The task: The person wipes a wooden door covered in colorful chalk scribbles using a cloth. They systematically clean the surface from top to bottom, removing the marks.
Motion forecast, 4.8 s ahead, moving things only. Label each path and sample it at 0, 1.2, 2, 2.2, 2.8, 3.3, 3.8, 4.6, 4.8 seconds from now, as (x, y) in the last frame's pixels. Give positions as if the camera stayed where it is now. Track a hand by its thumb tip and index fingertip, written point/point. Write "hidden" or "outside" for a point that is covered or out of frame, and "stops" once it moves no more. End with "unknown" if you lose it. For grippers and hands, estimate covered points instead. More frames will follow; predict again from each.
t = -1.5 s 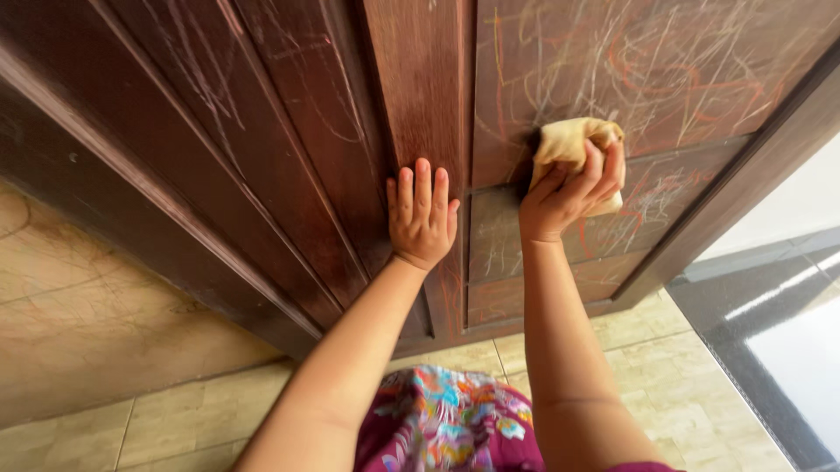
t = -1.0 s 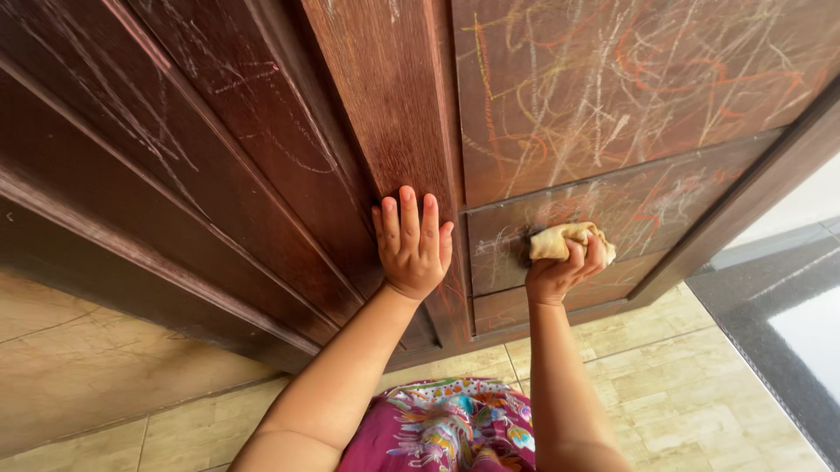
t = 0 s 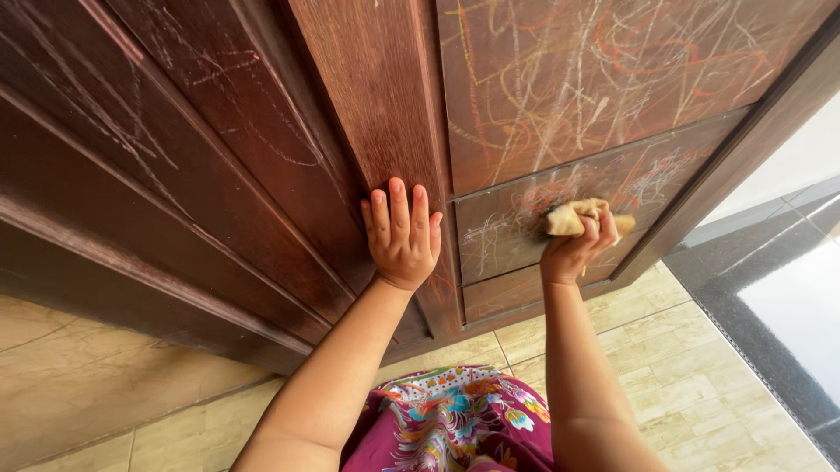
tan cleaning cloth: (581, 218) (521, 243) (555, 216) (503, 235) (718, 135) (621, 229) (658, 183) (676, 186) (616, 248)
left hand: (436, 215)/(420, 186) (438, 222)/(424, 194) (442, 218)/(430, 191) (439, 219)/(432, 187) (469, 227)/(449, 197) (478, 230)/(463, 200) (542, 235)/(571, 209) stops
right hand: (569, 216)/(586, 214) (508, 248)/(511, 241) (539, 222)/(546, 218) (470, 242)/(472, 235) (740, 135)/(739, 135) (656, 208)/(657, 207) (667, 187)/(678, 182) (681, 180)/(714, 169) (638, 230)/(664, 226)

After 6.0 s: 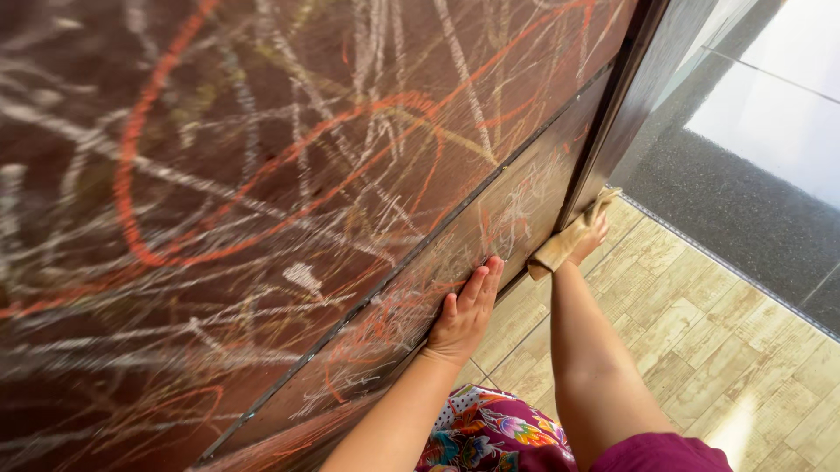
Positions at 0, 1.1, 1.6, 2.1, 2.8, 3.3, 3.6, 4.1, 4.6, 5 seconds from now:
tan cleaning cloth: (572, 236) (583, 245) (605, 194) (600, 217) (564, 246) (536, 280) (507, 292) (497, 307) (489, 301) (474, 311)
left hand: (489, 291)/(497, 259) (455, 338)/(455, 321) (427, 337)/(410, 327) (426, 338)/(408, 327) (437, 339)/(419, 324) (435, 344)/(420, 331) (431, 346)/(420, 331) (431, 353)/(419, 340) (427, 348)/(416, 333) (426, 351)/(418, 327)
right hand: (588, 213)/(595, 204) (605, 233)/(604, 225) (619, 190)/(652, 172) (610, 215)/(636, 198) (566, 255)/(595, 233) (553, 275)/(570, 258) (519, 290)/(548, 264) (500, 312)/(527, 296) (498, 296)/(509, 286) (471, 315)/(495, 296)

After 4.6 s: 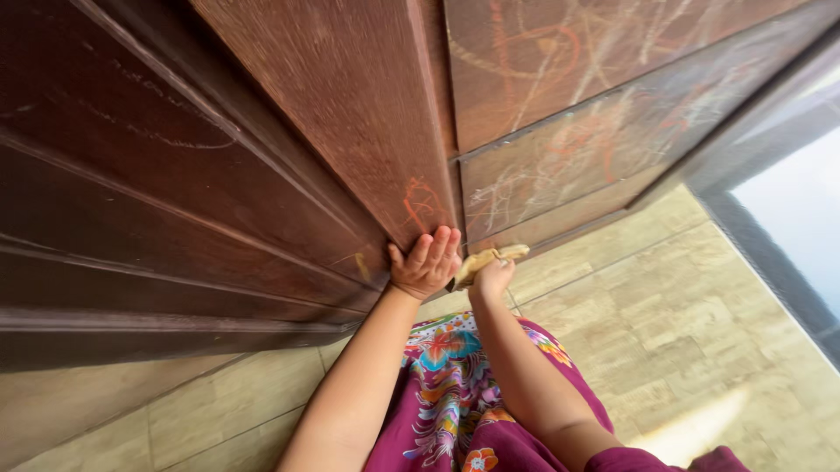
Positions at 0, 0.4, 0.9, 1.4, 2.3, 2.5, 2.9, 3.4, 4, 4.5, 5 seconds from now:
tan cleaning cloth: (487, 260) (492, 240) (475, 263) (499, 236) (574, 236) (565, 240) (478, 281) (613, 238) (555, 263) (584, 238) (464, 238)
left hand: (453, 253)/(455, 230) (451, 255)/(456, 227) (473, 245)/(479, 220) (472, 241)/(479, 215) (452, 257)/(450, 239) (452, 258)/(450, 241) (448, 260)/(447, 244) (438, 282)/(431, 268) (473, 270)/(469, 252) (470, 271)/(469, 251) (436, 302)/(436, 277)
right hand: (497, 256)/(507, 251) (490, 241)/(512, 234) (489, 254)/(489, 250) (524, 234)/(529, 230) (595, 230)/(589, 225) (586, 233)/(589, 232) (519, 274)/(513, 272) (625, 229)/(620, 225) (598, 253)/(594, 249) (593, 233)/(597, 225) (470, 256)/(489, 229)

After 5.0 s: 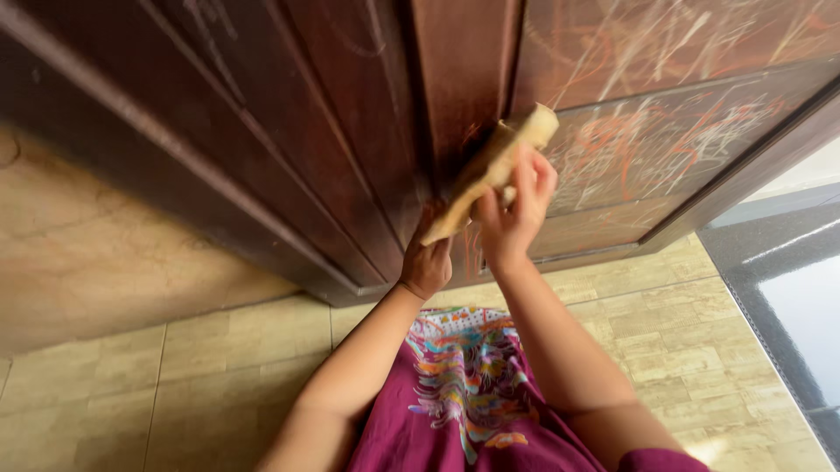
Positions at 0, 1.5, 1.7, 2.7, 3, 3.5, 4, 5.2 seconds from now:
tan cleaning cloth: (493, 168) (479, 230) (483, 251) (430, 257) (395, 295) (320, 312) (347, 303) (362, 309)
left hand: (445, 241)/(452, 215) (474, 243)/(472, 210) (466, 243)/(461, 212) (415, 276)/(427, 277) (388, 298)/(397, 298) (313, 316)/(298, 324) (331, 309)/(317, 314) (370, 305)/(358, 304)
right hand: (493, 189)/(520, 160) (460, 252)/(469, 241) (450, 258)/(466, 251) (436, 257)/(453, 252) (405, 300)/(411, 295) (448, 310)/(449, 311) (459, 301)/(453, 300) (465, 287)/(459, 287)

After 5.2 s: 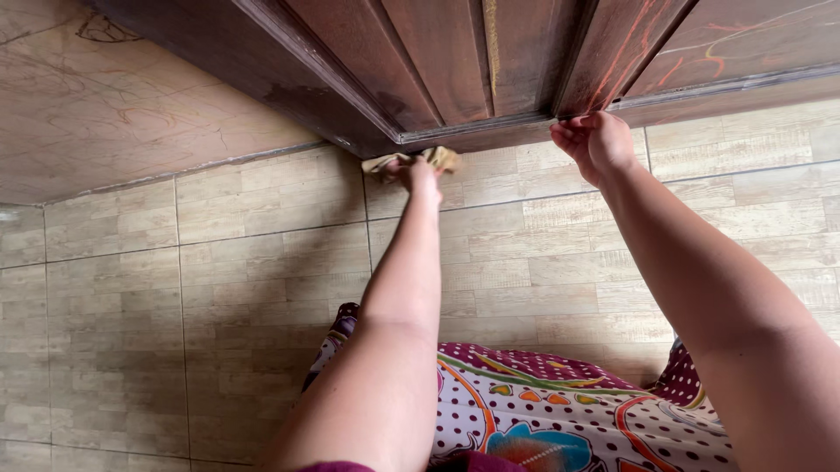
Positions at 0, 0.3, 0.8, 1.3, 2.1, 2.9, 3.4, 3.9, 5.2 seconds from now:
tan cleaning cloth: (412, 163) (546, 142) (409, 145) (460, 130) outside outside (352, 123) (393, 100) hidden
left hand: (423, 156)/(405, 155) (561, 138)/(538, 136) (383, 146)/(381, 162) (467, 140)/(440, 135) (89, 38)/(96, 2) (119, 67)/(163, 50) (125, 69)/(170, 57) (119, 66)/(175, 57) (85, 56)/(170, 80)
right hand: (583, 118)/(572, 119) (605, 127)/(590, 122) (602, 119)/(598, 118) (567, 108)/(558, 113) (333, 14)/outside outside (359, 154)/(342, 136) (382, 118)/(351, 95) unknown

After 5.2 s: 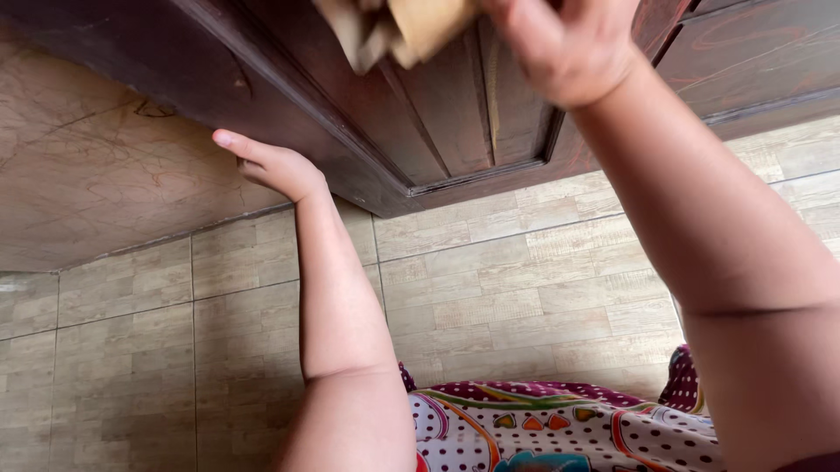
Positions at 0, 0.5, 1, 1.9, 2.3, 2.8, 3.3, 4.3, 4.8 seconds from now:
tan cleaning cloth: hidden (499, 170) (520, 124) (587, 116) outside outside (634, 27) hidden hidden
left hand: (219, 137)/(266, 152) (223, 143)/(243, 135) (229, 132)/(272, 133) (222, 154)/(235, 143) (249, 180)/(263, 165) (117, 69)/(151, 77) (115, 91)/(167, 109) (165, 120)/(205, 103) (175, 159)/(196, 156)

